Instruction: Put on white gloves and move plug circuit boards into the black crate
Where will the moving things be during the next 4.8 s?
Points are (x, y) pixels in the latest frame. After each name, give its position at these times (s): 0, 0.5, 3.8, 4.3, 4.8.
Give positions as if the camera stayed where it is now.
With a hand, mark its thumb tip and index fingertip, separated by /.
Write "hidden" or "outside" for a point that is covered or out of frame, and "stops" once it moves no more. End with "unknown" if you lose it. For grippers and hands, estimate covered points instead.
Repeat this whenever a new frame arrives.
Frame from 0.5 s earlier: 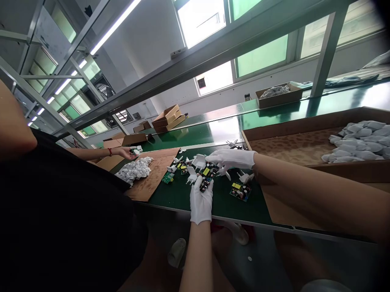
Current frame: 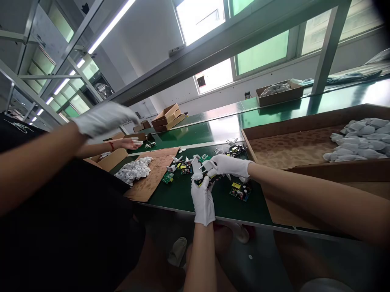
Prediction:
left hand: (208, 175)/(199, 169) (197, 181)/(196, 174) unknown
right hand: (209, 178)/(213, 173) (207, 172)/(206, 171) unknown

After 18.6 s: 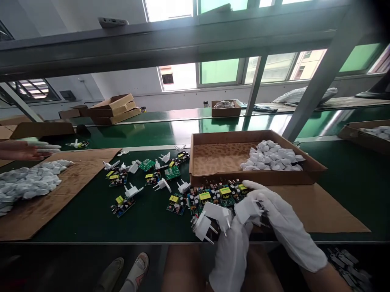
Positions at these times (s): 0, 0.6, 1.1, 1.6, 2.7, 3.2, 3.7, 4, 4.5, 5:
stack of plug circuit boards: (222, 206) (223, 203) (225, 203) (231, 208) (239, 218) stops
row of plug circuit boards: hidden hidden hidden hidden hidden hidden hidden hidden (226, 195) (188, 200)
right hand: (258, 195)/(246, 189) (253, 180)/(242, 176) (253, 181)/(246, 178) (256, 223)/(261, 209) (277, 220)/(280, 234) unknown

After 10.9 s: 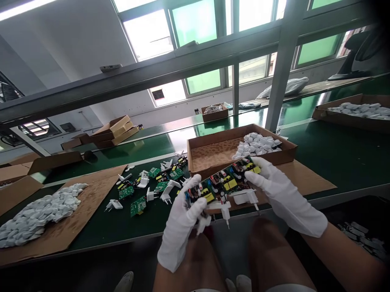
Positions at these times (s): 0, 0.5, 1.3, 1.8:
row of plug circuit boards: (222, 185) (209, 194) (172, 223) (128, 234)
circuit board with white plug: hidden hidden (201, 195) (163, 210)
left hand: (204, 194)/(198, 180) (196, 204)/(189, 194) (151, 225)/(166, 223) (128, 238)/(127, 225)
right hand: (245, 170)/(240, 158) (226, 180)/(226, 170) (204, 180)/(198, 182) (163, 231)/(159, 217)

